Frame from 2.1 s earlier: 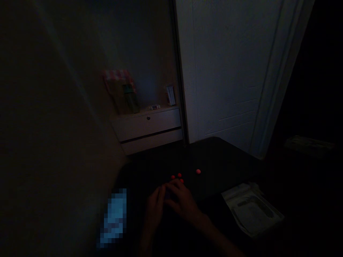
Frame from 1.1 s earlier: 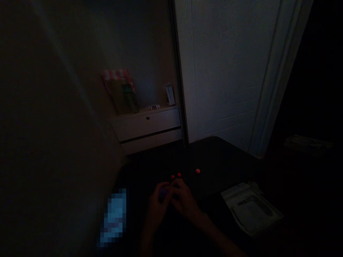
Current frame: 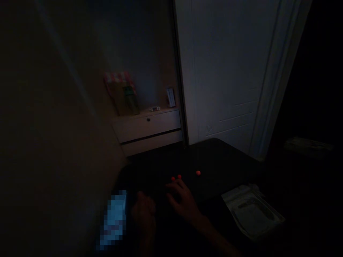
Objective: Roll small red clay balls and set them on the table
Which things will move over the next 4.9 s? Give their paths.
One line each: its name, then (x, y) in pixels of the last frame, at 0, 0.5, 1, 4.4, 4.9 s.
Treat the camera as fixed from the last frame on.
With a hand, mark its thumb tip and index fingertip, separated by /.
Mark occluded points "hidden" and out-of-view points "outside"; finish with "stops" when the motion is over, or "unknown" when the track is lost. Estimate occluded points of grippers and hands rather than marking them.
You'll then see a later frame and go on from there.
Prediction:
left hand: (143, 189)/(146, 207) (161, 194)/(161, 184) (177, 201)/(174, 183) unknown
right hand: (169, 194)/(165, 187) (168, 198)/(162, 182) (138, 233)/(135, 197) unknown

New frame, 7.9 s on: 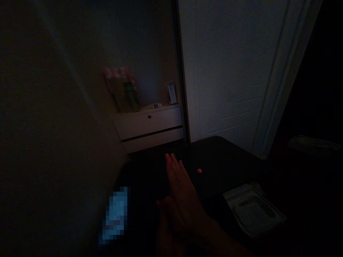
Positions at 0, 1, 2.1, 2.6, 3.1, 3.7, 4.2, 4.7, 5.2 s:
purple clay lump: hidden (155, 196) hidden hidden hidden hidden (164, 197) (169, 185) (167, 182)
left hand: (164, 202)/(185, 193) (151, 181)/(157, 175) unknown
right hand: (156, 203)/(165, 163) (168, 179)/(163, 171) (151, 219)/(148, 210) (154, 213)/(149, 210) (159, 205)/(153, 201) (158, 209)/(153, 198) (162, 203)/(157, 192) (166, 185)/(167, 181) (169, 184)/(167, 181)

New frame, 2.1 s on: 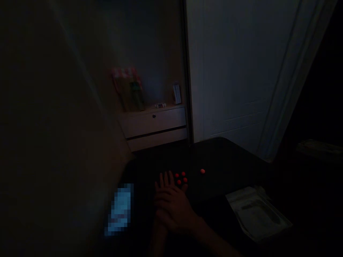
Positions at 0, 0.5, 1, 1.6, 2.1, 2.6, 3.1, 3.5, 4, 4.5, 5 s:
purple clay lump: hidden hidden hidden hidden (167, 195) (172, 183) (170, 181) (171, 182) stops
right hand: (154, 216)/(151, 206) (157, 209)/(152, 206) (162, 202)/(156, 198) (161, 207)/(156, 195) (164, 201)/(160, 190) (170, 183)/(170, 179) (172, 182)/(170, 180) (172, 182)/(171, 183) (174, 182)/(171, 182) (170, 189)/(166, 184) (173, 183)/(171, 184)

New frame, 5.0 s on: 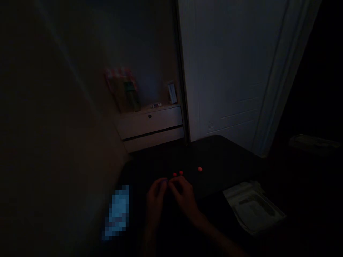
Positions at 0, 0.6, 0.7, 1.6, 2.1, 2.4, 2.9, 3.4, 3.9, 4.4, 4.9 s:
right hand: (170, 183)/(169, 184) (172, 185)/(169, 187) (172, 184)/(169, 186) (170, 183)/(167, 183) (172, 182)/(167, 182) (169, 187)/(165, 178) (167, 191)/(163, 180) (168, 187)/(165, 176) (170, 183)/(167, 179) (171, 183)/(166, 184) (171, 184)/(167, 177)

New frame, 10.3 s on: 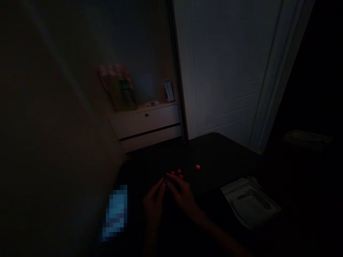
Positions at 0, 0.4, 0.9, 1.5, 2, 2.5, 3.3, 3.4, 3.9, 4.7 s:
right hand: (168, 183)/(166, 175) (166, 186)/(164, 176) (168, 183)/(164, 178) (167, 183)/(164, 182) (167, 183)/(165, 182) (167, 183)/(163, 185) (162, 201)/(159, 178) (162, 202)/(159, 176) (161, 199)/(159, 177) (161, 201)/(160, 184)

